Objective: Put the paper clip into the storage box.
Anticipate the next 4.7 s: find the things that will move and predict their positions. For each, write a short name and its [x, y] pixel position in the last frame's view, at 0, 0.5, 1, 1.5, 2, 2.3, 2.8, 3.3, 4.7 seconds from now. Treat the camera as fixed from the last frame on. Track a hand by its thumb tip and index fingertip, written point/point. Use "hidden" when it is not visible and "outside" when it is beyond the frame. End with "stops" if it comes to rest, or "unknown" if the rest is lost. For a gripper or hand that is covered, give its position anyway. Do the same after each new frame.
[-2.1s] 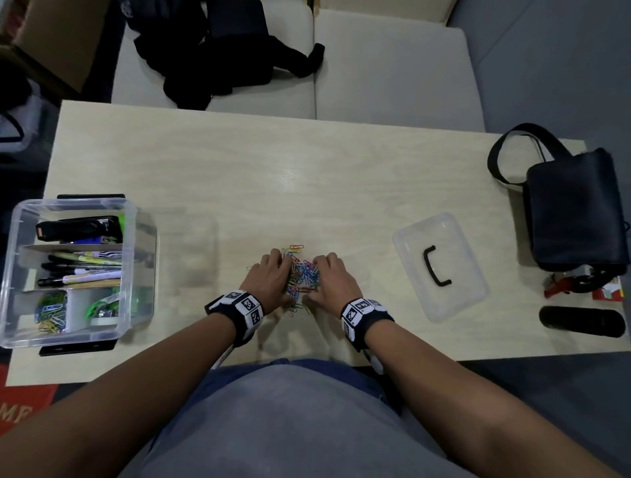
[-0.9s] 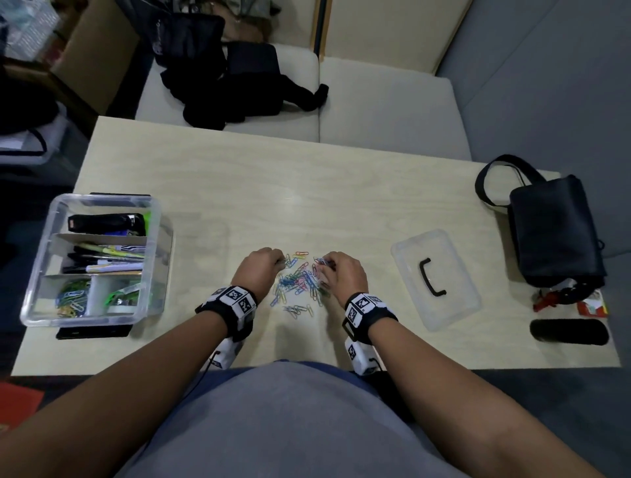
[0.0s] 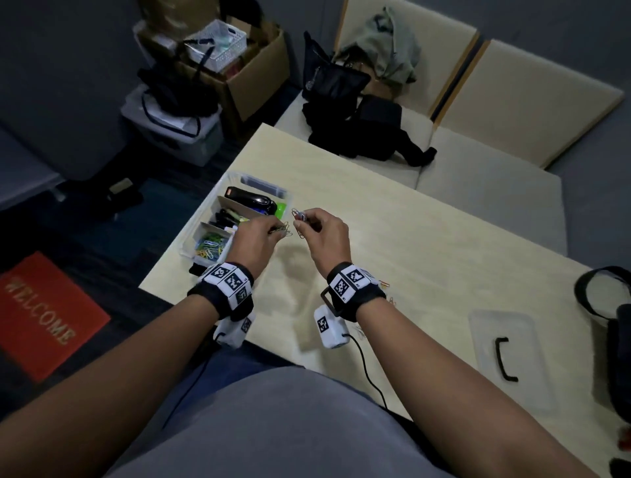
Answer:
small bunch of paper clips: [282, 229] [206, 231] hidden hidden hidden hidden hidden hidden hidden
small bunch of paper clips: [299, 216] [234, 214] [225, 212] [200, 227] [201, 245] [201, 245] hidden hidden hidden
left hand: [283, 233]/[283, 230] [208, 233]/[206, 231] [193, 235]/[203, 226] [191, 228]/[191, 219] [189, 228]/[192, 220] [188, 228]/[191, 219] [237, 227]/[241, 208] [327, 278]/[333, 256] [365, 327]/[368, 296]
right hand: [298, 223]/[299, 221] [233, 219]/[235, 215] [223, 216]/[224, 213] [200, 231]/[202, 230] [212, 252]/[205, 248] [211, 242]/[203, 238] [274, 234]/[271, 224] [369, 281]/[367, 268] [378, 329]/[390, 308]

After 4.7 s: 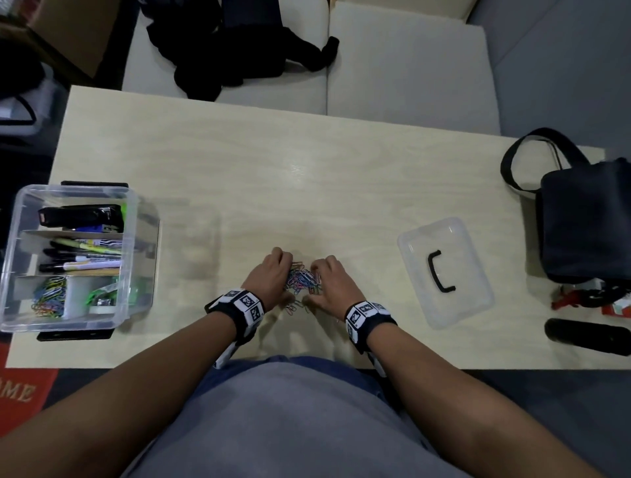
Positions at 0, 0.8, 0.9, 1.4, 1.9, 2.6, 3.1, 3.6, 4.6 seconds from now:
small bunch of paper clips: hidden [282, 262] [281, 258] [259, 252] [153, 243] [30, 297] hidden hidden hidden
small bunch of paper clips: hidden [320, 264] [320, 263] [299, 249] [183, 237] [19, 270] [12, 264] [20, 290] hidden
left hand: [291, 302]/[286, 267] [279, 262]/[280, 260] [278, 260]/[280, 259] [254, 257]/[257, 254] [154, 252]/[156, 249] [29, 303]/[35, 294] [10, 293]/[32, 286] outside [9, 290]/outside
right hand: [305, 299]/[313, 270] [319, 266]/[319, 263] [320, 265]/[319, 263] [296, 253]/[297, 248] [179, 244]/[182, 240] [18, 278]/[20, 268] [12, 270]/[12, 262] [22, 299]/[27, 297] [46, 269]/[40, 259]

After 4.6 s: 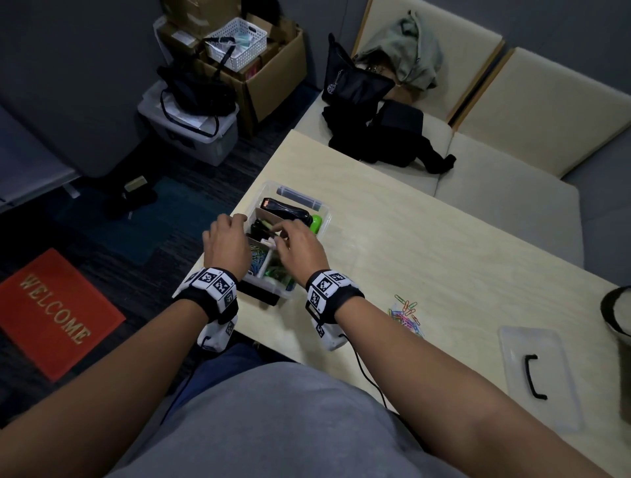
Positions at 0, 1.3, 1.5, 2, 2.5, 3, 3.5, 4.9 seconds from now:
small bunch of paper clips: hidden hidden hidden hidden hidden hidden [410, 312] [270, 239]
small bunch of paper clips: hidden hidden hidden hidden hidden hidden [428, 321] [319, 244]
left hand: [241, 241]/[242, 222] [379, 346]/[377, 312] [388, 356]/[384, 315] [394, 326]/[398, 310] [397, 337]/[404, 307] [404, 316]/[403, 311] [405, 310]/[403, 309] [275, 245]/[271, 243]
right hand: [278, 237]/[274, 229] [433, 377]/[439, 369] [434, 384]/[441, 376] [420, 341]/[427, 342] [414, 338]/[423, 308] [425, 328]/[419, 321] [432, 320]/[428, 321] [318, 246]/[317, 246]

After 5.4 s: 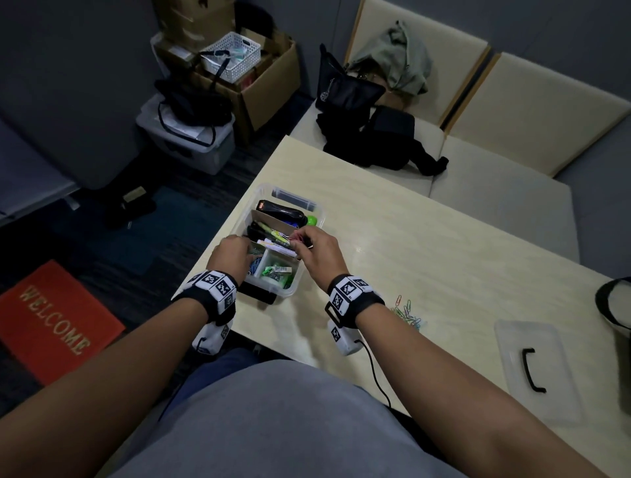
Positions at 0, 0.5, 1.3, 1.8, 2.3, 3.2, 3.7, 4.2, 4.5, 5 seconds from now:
small bunch of paper clips: [295, 240] [275, 235] [240, 256] hidden hidden hidden hidden hidden hidden hidden
left hand: [253, 256]/[245, 258] [234, 235]/[241, 235] [225, 241]/[228, 231] [263, 240]/[265, 225] [358, 268]/[361, 250] [385, 327]/[402, 294] [398, 324]/[414, 301] [408, 307]/[403, 304] [398, 301]/[394, 298] [397, 299]/[392, 298]
right hand: [294, 242]/[293, 242] [276, 240]/[274, 238] [254, 247]/[241, 242] [300, 246]/[295, 239] [390, 289]/[385, 282] [409, 353]/[423, 339] [414, 333]/[423, 320] [406, 327]/[419, 317] [412, 320]/[412, 316] [423, 319]/[420, 320]

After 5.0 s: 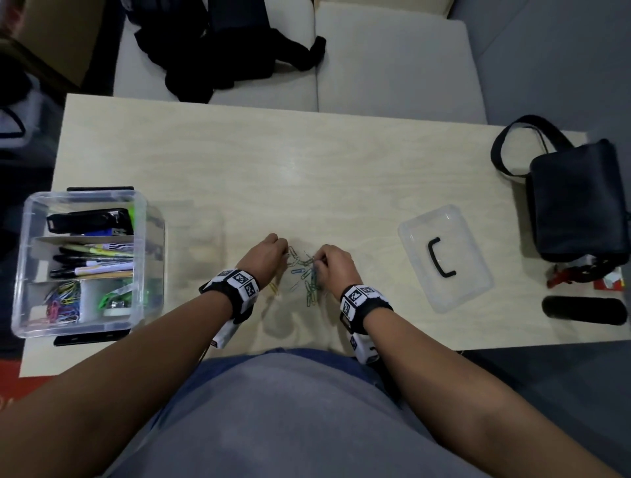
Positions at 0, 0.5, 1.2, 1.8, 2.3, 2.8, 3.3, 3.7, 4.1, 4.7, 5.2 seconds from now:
small bunch of paper clips: [290, 250] [248, 249] [76, 271] hidden hidden hidden hidden hidden hidden hidden hidden
small bunch of paper clips: [313, 260] [272, 248] [128, 257] [67, 271] [40, 293] hidden hidden hidden hidden hidden hidden
left hand: [284, 255]/[280, 254] [246, 250]/[243, 253] [73, 272]/[73, 276] [17, 297]/[21, 290] outside/[8, 277] outside/[9, 276] [73, 257]/[82, 245] [174, 238]/[182, 228] [246, 251]/[251, 240] [266, 285]/[273, 278] [297, 271]/[294, 264]
right hand: [320, 262]/[316, 265] [281, 251]/[276, 251] [135, 255]/[130, 258] [74, 274]/[69, 277] [59, 304]/[54, 305] [54, 302]/[43, 303] [117, 265]/[114, 261] [221, 253]/[217, 247] [301, 270]/[296, 266] [334, 296]/[332, 290] [318, 279]/[320, 275]

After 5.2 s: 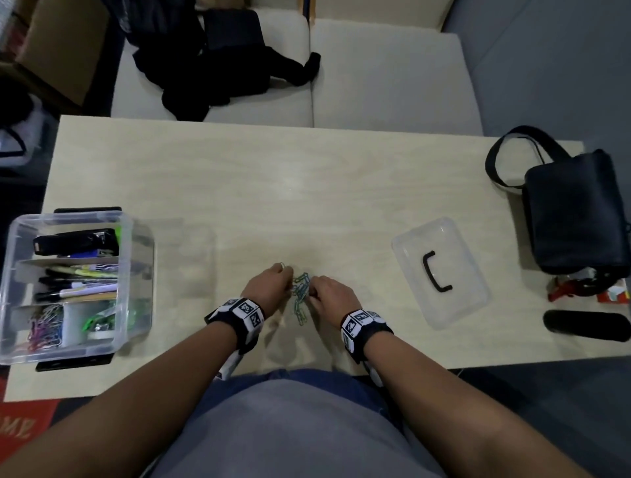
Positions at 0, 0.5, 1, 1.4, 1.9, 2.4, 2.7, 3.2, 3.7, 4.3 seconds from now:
small bunch of paper clips: hidden hidden hidden hidden hidden [282, 276] [272, 274] [203, 272] [54, 296] [43, 323]
small bunch of paper clips: hidden hidden hidden hidden hidden [307, 277] [295, 275] [222, 264] [93, 286] [48, 299]
left hand: [288, 288]/[285, 281] [296, 292]/[300, 284] [302, 326]/[296, 290] [302, 295]/[300, 288] [292, 280]/[291, 281] [276, 278]/[281, 277] [263, 278]/[270, 278] [200, 273]/[204, 272] [58, 300]/[61, 295] [34, 329]/[42, 322]
right hand: [309, 296]/[312, 292] [318, 281]/[314, 275] [318, 304]/[313, 283] [308, 309]/[312, 291] [311, 291]/[312, 287] [314, 284]/[312, 285] [302, 279]/[299, 280] [230, 266]/[227, 267] [99, 288]/[95, 288] [56, 300]/[55, 297]

